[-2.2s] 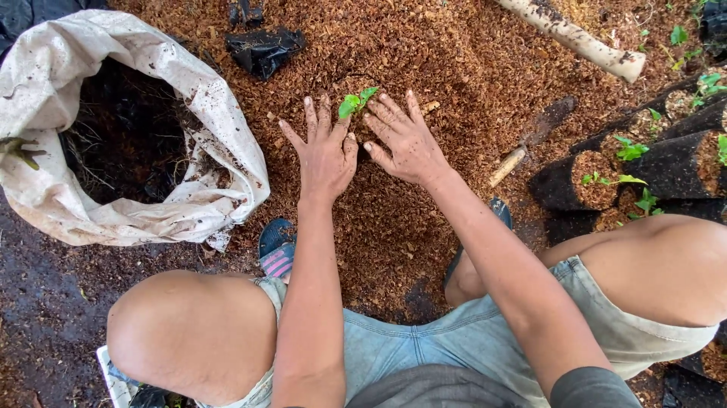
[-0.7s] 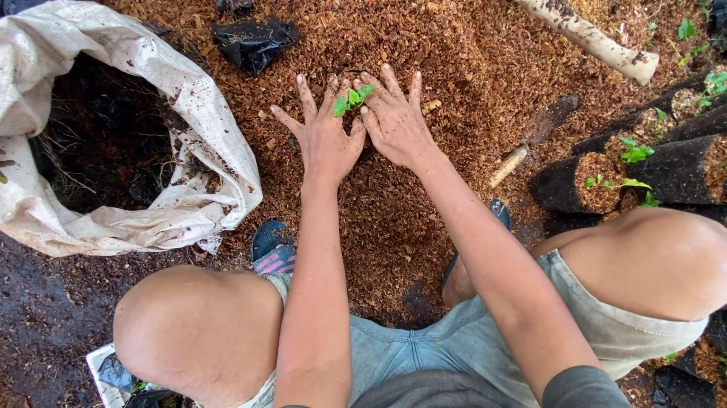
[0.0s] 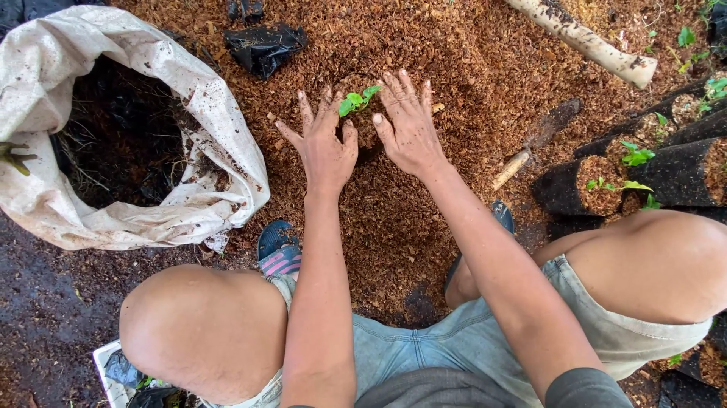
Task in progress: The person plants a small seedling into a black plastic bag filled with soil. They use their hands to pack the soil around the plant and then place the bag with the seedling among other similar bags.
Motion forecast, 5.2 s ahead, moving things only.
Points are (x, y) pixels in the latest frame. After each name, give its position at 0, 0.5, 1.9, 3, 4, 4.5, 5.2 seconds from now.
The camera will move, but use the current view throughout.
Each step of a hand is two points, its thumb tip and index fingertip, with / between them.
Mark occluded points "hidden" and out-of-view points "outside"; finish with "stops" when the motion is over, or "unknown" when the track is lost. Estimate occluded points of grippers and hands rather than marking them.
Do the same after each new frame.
filled black bag with seedling: (361, 120) (361, 120) (361, 120) outside (726, 389) (711, 393) (711, 393)
left hand: (350, 125)/(343, 100) (347, 129)/(335, 103) (343, 102)/(334, 80) (350, 134)/(357, 136) (359, 142)/(361, 146) (363, 156)/(368, 153) (388, 164)/(384, 168)
right hand: (377, 115)/(381, 81) (379, 116)/(381, 87) (407, 108)/(401, 112) outside (692, 401)/(678, 392) (595, 359)/(582, 355) (692, 150)/(677, 146)

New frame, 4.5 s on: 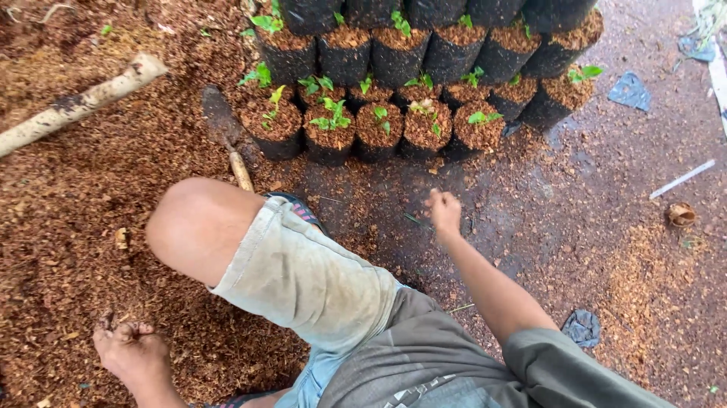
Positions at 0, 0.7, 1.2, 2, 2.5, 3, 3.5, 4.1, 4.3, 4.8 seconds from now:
left hand: (140, 336)/(142, 329) (132, 340)/(129, 351) (115, 369)/(101, 359) outside outside outside outside outside outside outside
right hand: (435, 192)/(430, 200) (174, 130)/(175, 131) outside (94, 203)/(78, 189) (81, 214)/(90, 200) (56, 252)/(63, 231) (62, 248)/(73, 228) (71, 230)/(80, 212) (49, 235)/(54, 220) outside

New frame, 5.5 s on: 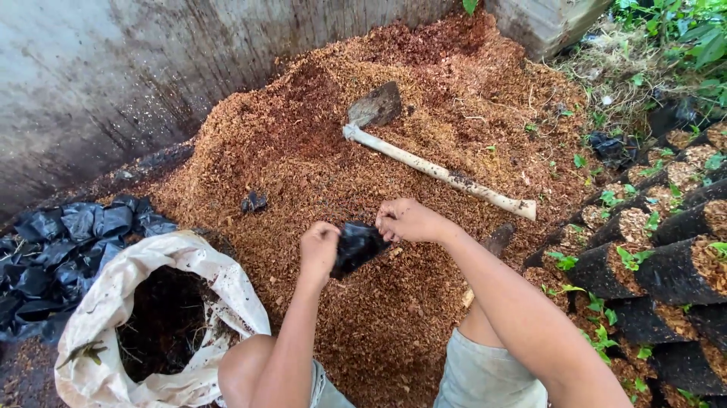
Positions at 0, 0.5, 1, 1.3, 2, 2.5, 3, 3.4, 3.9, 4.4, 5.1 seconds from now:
black plastic planting bag: (357, 247) (363, 246) (358, 241) (363, 240) (365, 231) (358, 223) (353, 231) (365, 232) (360, 231) (366, 233) (358, 229)
left hand: (335, 235)/(342, 232) (336, 237)/(338, 229) (327, 238)/(323, 228) (328, 233)/(328, 224) (367, 230)/(362, 235) (344, 230)/(338, 236) (354, 241)/(350, 243) (353, 240)/(347, 244) (334, 239)/(325, 231) (341, 241)/(339, 238) (326, 242)/(323, 236)
right hand: (383, 219)/(382, 225) (394, 241)/(386, 236) (390, 245)/(383, 239) (385, 230)/(386, 234) (378, 234)/(379, 242) (384, 223)/(380, 230) (357, 231)/(370, 211) (378, 226)/(376, 210) (386, 222)/(381, 199) (393, 220)/(392, 209) (391, 215)/(395, 210)

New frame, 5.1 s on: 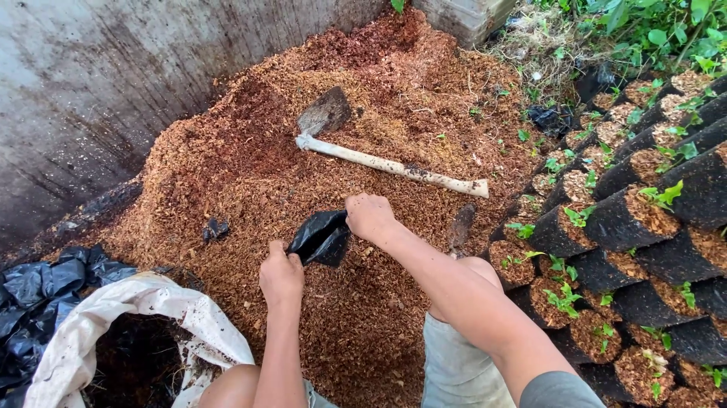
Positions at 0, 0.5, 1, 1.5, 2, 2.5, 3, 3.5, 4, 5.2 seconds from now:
black plastic planting bag: (321, 238) (319, 238) (322, 250) (321, 246) (323, 252) (341, 261) (330, 256) (307, 256) (283, 243) (303, 248)
left hand: (291, 258)/(287, 253) (302, 248)/(298, 243) (297, 245)/(296, 243) (291, 244)/(291, 242) (301, 245)/(300, 244) (325, 248)/(325, 244) (310, 251)/(311, 244) (278, 247)/(276, 250) (250, 241)/(248, 241) (274, 251)/(281, 235)
right hand: (351, 218)/(355, 212) (340, 224)/(344, 221) (341, 227)/(339, 215) (350, 235)/(340, 214) (319, 253)/(315, 252) (331, 258)/(335, 260) (332, 272)/(340, 266) (362, 213)/(365, 192) (346, 264)/(343, 246) (307, 328)/(296, 305)

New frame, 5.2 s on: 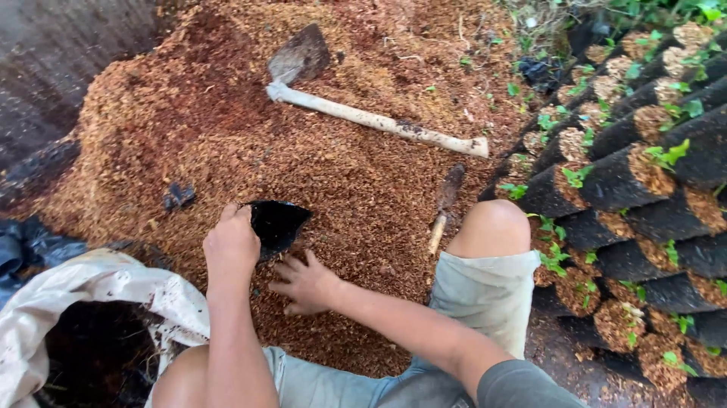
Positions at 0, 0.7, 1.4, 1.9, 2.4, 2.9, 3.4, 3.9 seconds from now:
black plastic planting bag: (276, 227) (308, 226) (327, 221) (319, 226) stops
left hand: (243, 232)/(250, 213) (283, 228)/(281, 198) (308, 229)/(301, 204) (305, 238)/(295, 211) (304, 233)/(297, 213) (301, 242)/(293, 221) stops
right hand: (285, 311)/(272, 287) (329, 277)/(324, 245) (369, 209)/(374, 200) (314, 189)/(313, 193) (348, 257)/(364, 239) (350, 278)/(355, 255) (308, 226)/(309, 212) (317, 238)/(312, 222)

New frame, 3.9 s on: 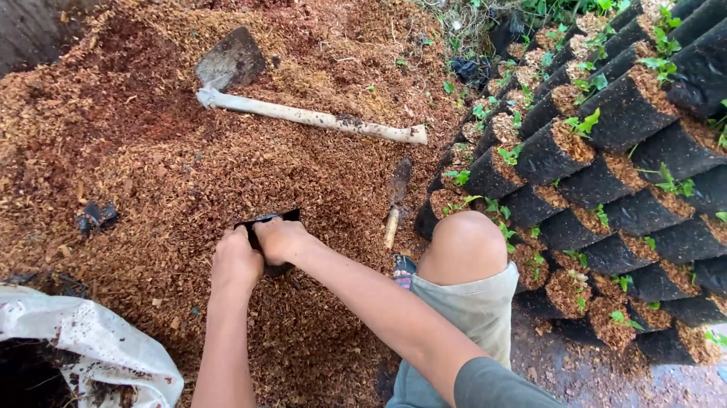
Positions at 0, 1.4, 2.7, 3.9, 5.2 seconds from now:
black plastic planting bag: (270, 238) (261, 239) (253, 250) (250, 242) (255, 233)
left hand: (248, 252)/(246, 237) (235, 254)/(234, 239) (216, 254)/(189, 247) (241, 282)/(233, 261) (256, 274)/(229, 252)
right hand: (270, 249)/(263, 233) (317, 275)/(319, 250) (274, 232)/(283, 235) (275, 263)/(271, 238) (283, 261)/(281, 239)

